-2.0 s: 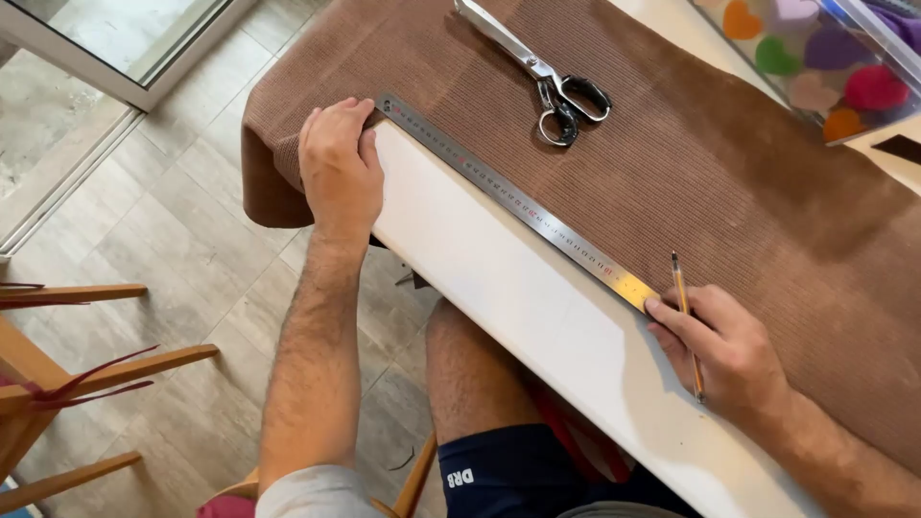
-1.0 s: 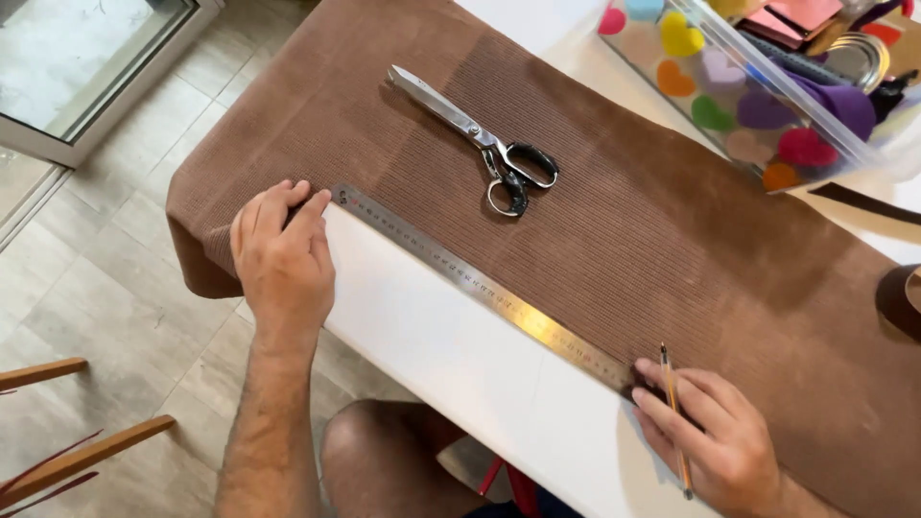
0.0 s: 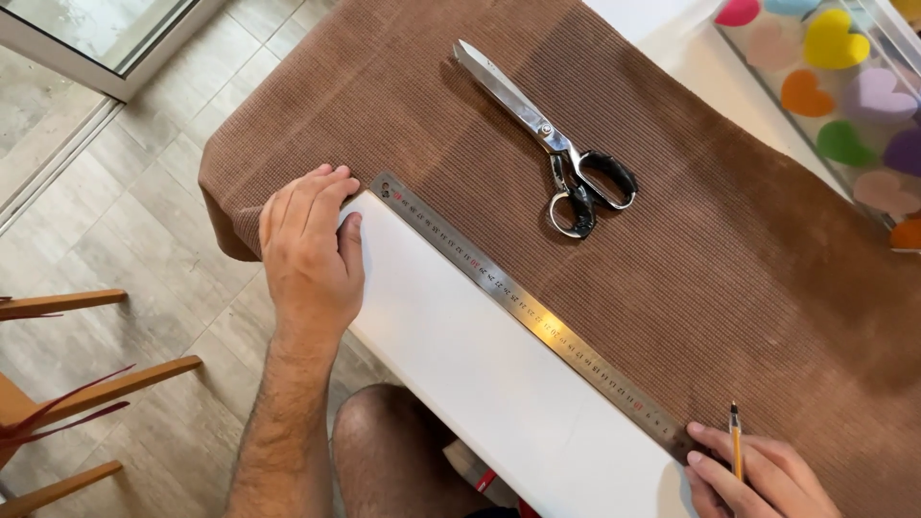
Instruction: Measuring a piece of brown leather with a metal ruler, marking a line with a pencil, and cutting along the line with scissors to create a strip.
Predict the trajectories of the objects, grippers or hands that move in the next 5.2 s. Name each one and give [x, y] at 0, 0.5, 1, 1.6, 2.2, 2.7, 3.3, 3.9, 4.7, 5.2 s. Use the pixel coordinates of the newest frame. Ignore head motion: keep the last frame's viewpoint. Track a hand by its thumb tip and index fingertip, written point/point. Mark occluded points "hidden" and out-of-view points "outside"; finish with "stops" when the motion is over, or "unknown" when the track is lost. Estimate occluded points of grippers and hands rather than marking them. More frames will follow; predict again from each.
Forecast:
orange pen: [737, 458] [731, 459] [746, 460] [745, 460] [742, 461] [744, 461] [740, 399] [581, 276] [512, 229] [454, 175]
left hand: [349, 209]/[357, 184] [422, 254]/[444, 239] [419, 250]/[434, 235] [453, 276]/[440, 238] [443, 273]/[442, 240] [441, 275]/[442, 239] [504, 283]/[440, 239] [505, 283]/[440, 237] [503, 286]/[436, 241] [502, 285]/[437, 248]
right hand: [689, 463]/[692, 454] [692, 463]/[688, 458] [705, 460]/[696, 458] [702, 462]/[696, 460] [704, 464]/[695, 464] [707, 464]/[696, 461] [829, 478]/[735, 402] [542, 269]/[539, 271] [474, 233]/[466, 229] [423, 181]/[418, 176]

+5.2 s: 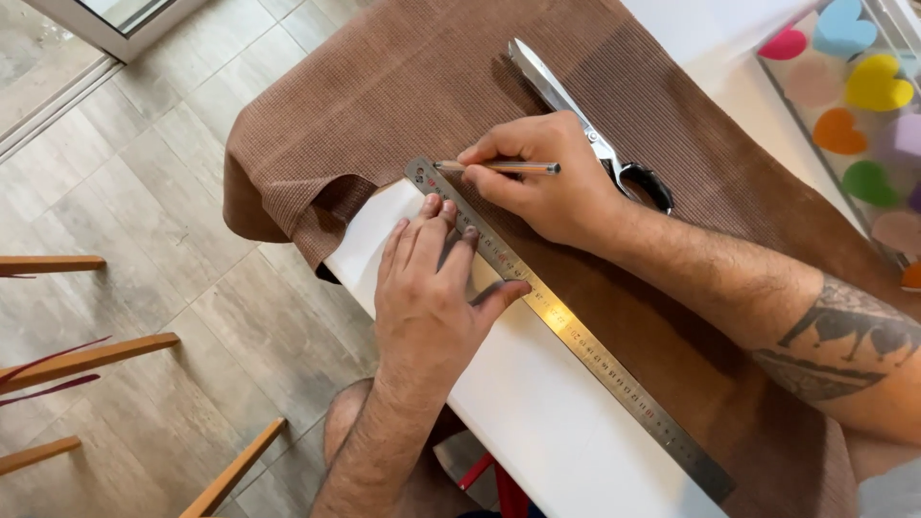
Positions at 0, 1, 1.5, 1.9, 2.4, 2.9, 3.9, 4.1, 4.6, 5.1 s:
metal ruler: [564, 324] [542, 338] [526, 342] [524, 342] [525, 345] [533, 354] [499, 326] stops
orange pen: [498, 167] [521, 145] [495, 95] [497, 97] [501, 94] [509, 121] [481, 212] [488, 209] [489, 209] [493, 202]
left hand: [533, 282]/[471, 239] [530, 295]/[465, 262] [527, 286]/[469, 247] [524, 281]/[468, 248] [521, 281]/[467, 250] [518, 279]/[469, 248] [423, 229]/[392, 193] [426, 227]/[394, 198] stops
right hand: [467, 170]/[461, 164] [475, 163]/[466, 156] [451, 133]/[446, 143] [455, 134]/[444, 139] [453, 136]/[447, 145] [439, 150]/[440, 155] [430, 195]/[427, 195] [439, 189]/[436, 189] [440, 187]/[441, 185] [446, 180]/[444, 180]

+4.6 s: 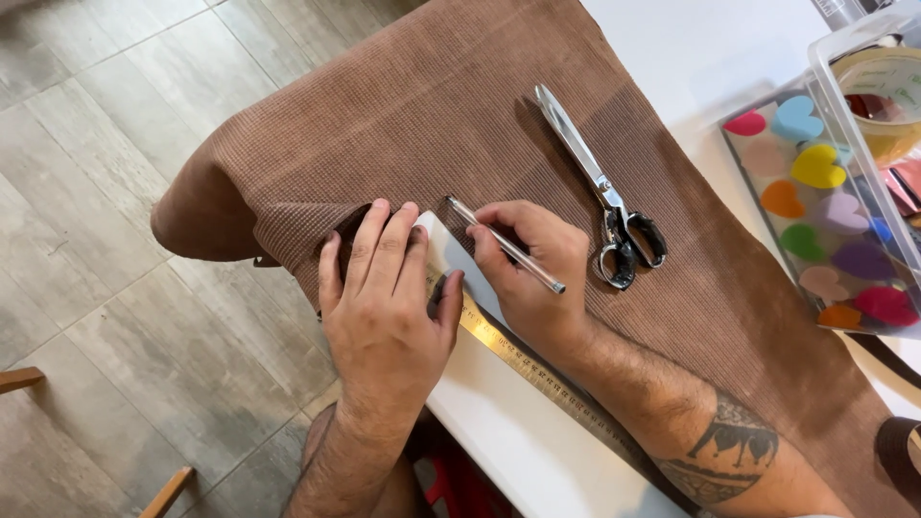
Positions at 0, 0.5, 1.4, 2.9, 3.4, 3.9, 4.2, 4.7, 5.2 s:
metal ruler: [530, 368] [530, 368] [530, 368] [573, 444] [778, 491] outside hidden hidden hidden
orange pen: [505, 245] [509, 239] [513, 236] [775, 360] stops
black-handled scissors: [606, 191] [606, 191] [606, 191] outside outside outside outside outside outside
large brown leather sheet: [691, 302] [691, 302] [691, 302] [691, 302] [691, 302] [691, 302] [765, 448] [795, 490] [812, 509]
left hand: [461, 266]/[424, 231] [460, 264]/[424, 233] [460, 263]/[425, 227] [604, 446]/[607, 448] unknown
right hand: [477, 224]/[476, 222] [483, 217]/[480, 216] [483, 216]/[481, 214] outside outside outside outside outside outside

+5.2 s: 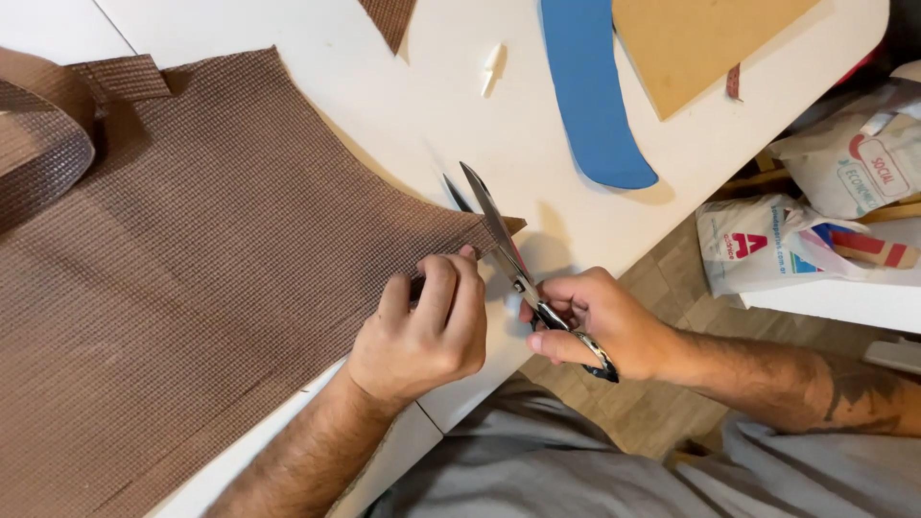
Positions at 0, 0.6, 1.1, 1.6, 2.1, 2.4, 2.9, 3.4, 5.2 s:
black-handled scissors: [527, 288] [527, 290] [528, 293] [525, 291] [528, 293] [529, 297] [519, 278] [604, 217] hidden
large brown leather sheet: [187, 273] [183, 275] [188, 270] [185, 273] [191, 271] [192, 271] [186, 273] outside outside
left hand: [460, 252]/[457, 266] [462, 255]/[456, 270] [461, 253]/[457, 268] [459, 254]/[457, 265] [457, 255]/[456, 266] [457, 257]/[456, 267] [456, 258]/[453, 270] [468, 338]/[479, 312] [311, 467]/[284, 449]
right hand: [523, 347]/[542, 347] [524, 346]/[544, 347] [529, 347]/[542, 341] [529, 343]/[535, 337] [529, 346]/[549, 341] [531, 349]/[554, 345] [525, 328]/[534, 324] [569, 271]/[575, 239] unknown

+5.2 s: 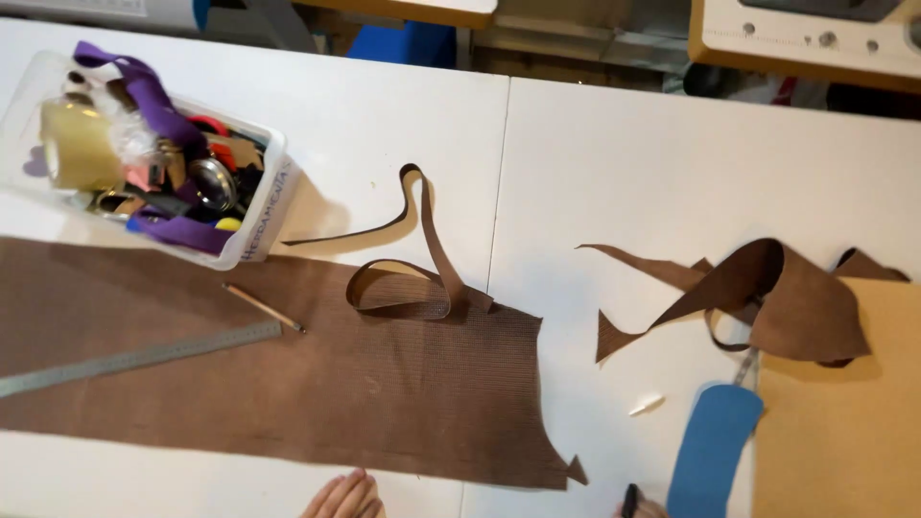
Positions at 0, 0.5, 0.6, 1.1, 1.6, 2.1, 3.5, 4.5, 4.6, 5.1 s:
black-handled scissors: hidden outside outside [668, 498] [678, 512] [606, 493] [617, 490] [583, 492] stops
large brown leather sheet: [245, 367] [245, 367] [245, 367] [245, 367] [431, 356] [472, 362] [498, 364] [498, 366] stops
left hand: [379, 514]/[375, 489] outside/[380, 500] outside/[372, 493] outside [543, 490]/[492, 487] [552, 490]/[513, 500] [552, 491]/[522, 499] [538, 493]/[513, 508] stops

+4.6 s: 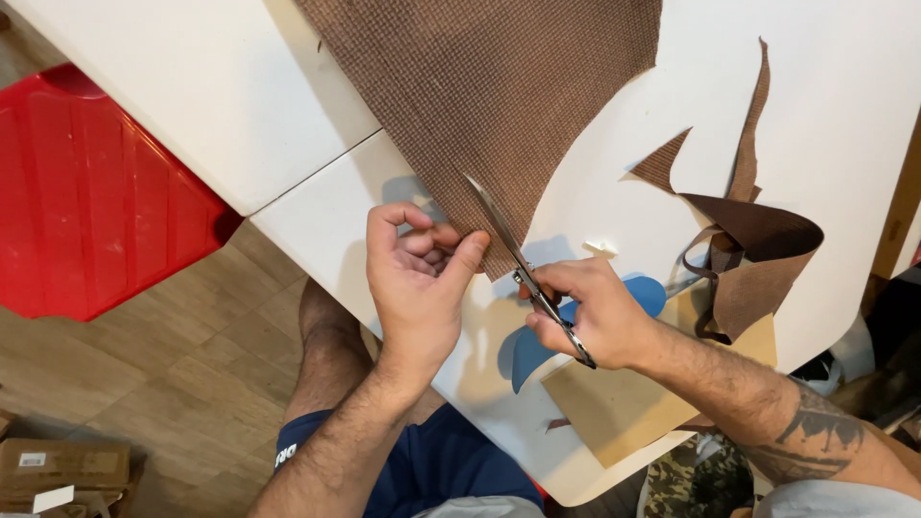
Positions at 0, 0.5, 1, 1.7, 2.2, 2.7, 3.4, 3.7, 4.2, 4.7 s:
black-handled scissors: [522, 272] [524, 274] [519, 265] [517, 267] [501, 243] [495, 242] [492, 225] [482, 216] [483, 220] [477, 206]
large brown leather sheet: [482, 79] [487, 89] [488, 91] [491, 84] [497, 81] [497, 79] [495, 63] [503, 63] [497, 64] [502, 50]
left hand: [478, 235]/[425, 225] [478, 234]/[424, 224] [479, 232]/[428, 225] [477, 231]/[422, 222] [443, 190]/[387, 183] [439, 194]/[382, 191] [417, 160]/[359, 159] [414, 163]/[358, 164] [409, 161]/[355, 162] [381, 130]/[327, 135]
right hand: [523, 311]/[532, 305] [525, 311]/[531, 308] [514, 302]/[521, 295] [521, 300]/[526, 300] [501, 287]/[505, 274] [498, 278]/[501, 275] [492, 272]/[494, 261] [476, 257]/[482, 249] [489, 261]/[492, 260] [482, 251]/[474, 238]

